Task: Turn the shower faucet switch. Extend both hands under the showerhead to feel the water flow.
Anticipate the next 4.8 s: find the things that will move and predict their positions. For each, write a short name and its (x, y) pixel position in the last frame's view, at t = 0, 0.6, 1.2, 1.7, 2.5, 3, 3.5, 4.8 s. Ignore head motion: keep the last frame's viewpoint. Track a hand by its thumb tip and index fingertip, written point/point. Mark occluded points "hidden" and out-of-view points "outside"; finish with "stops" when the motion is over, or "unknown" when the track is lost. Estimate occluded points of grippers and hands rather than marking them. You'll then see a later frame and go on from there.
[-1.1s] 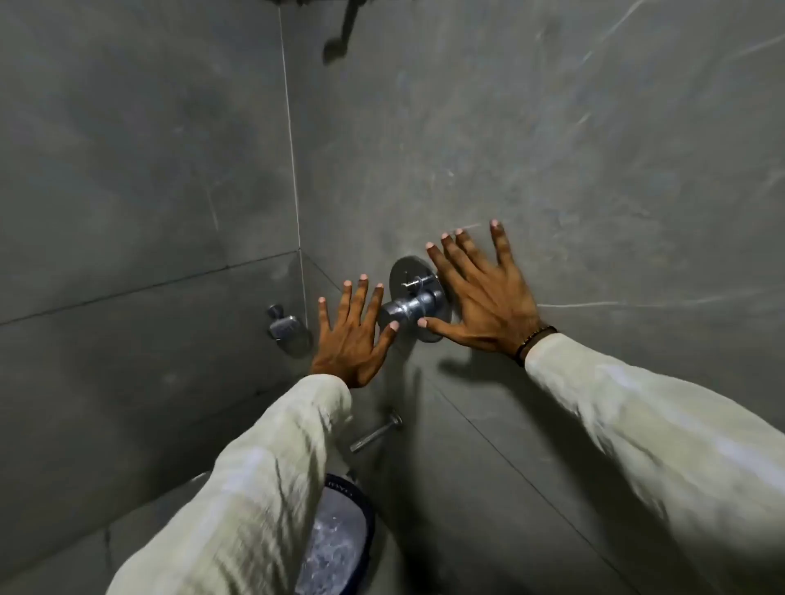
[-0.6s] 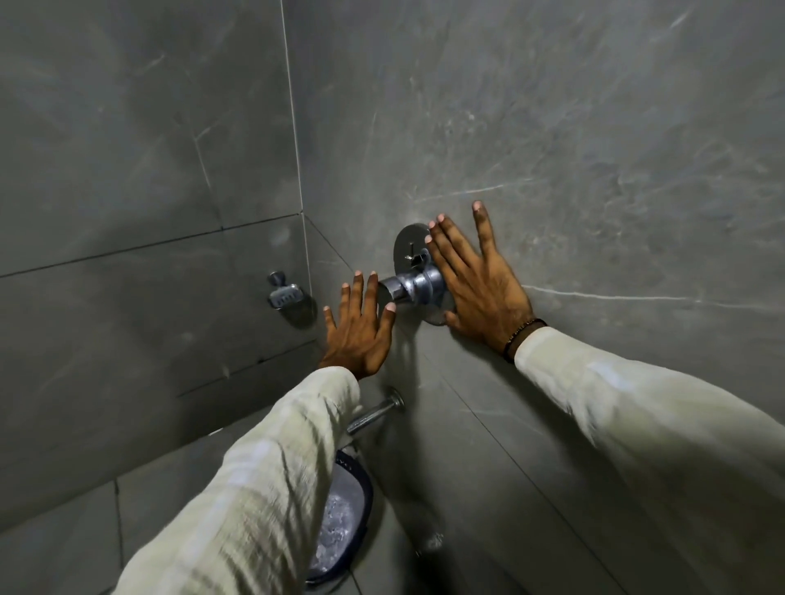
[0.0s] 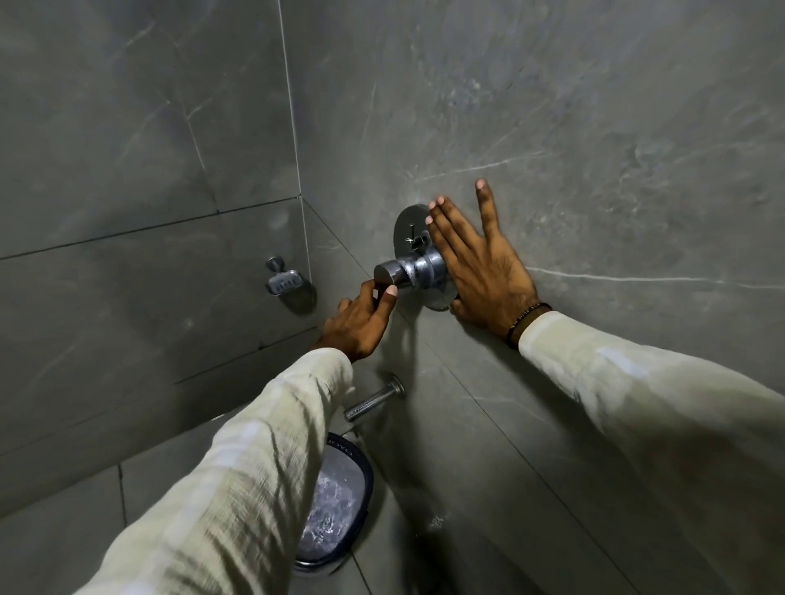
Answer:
left hand: (390, 284)/(382, 283) (391, 286)/(380, 283) (392, 290)/(379, 281) (395, 264)/(375, 246) (414, 237)/(408, 238) (415, 240)/(410, 244) (414, 266)/(412, 237) unknown

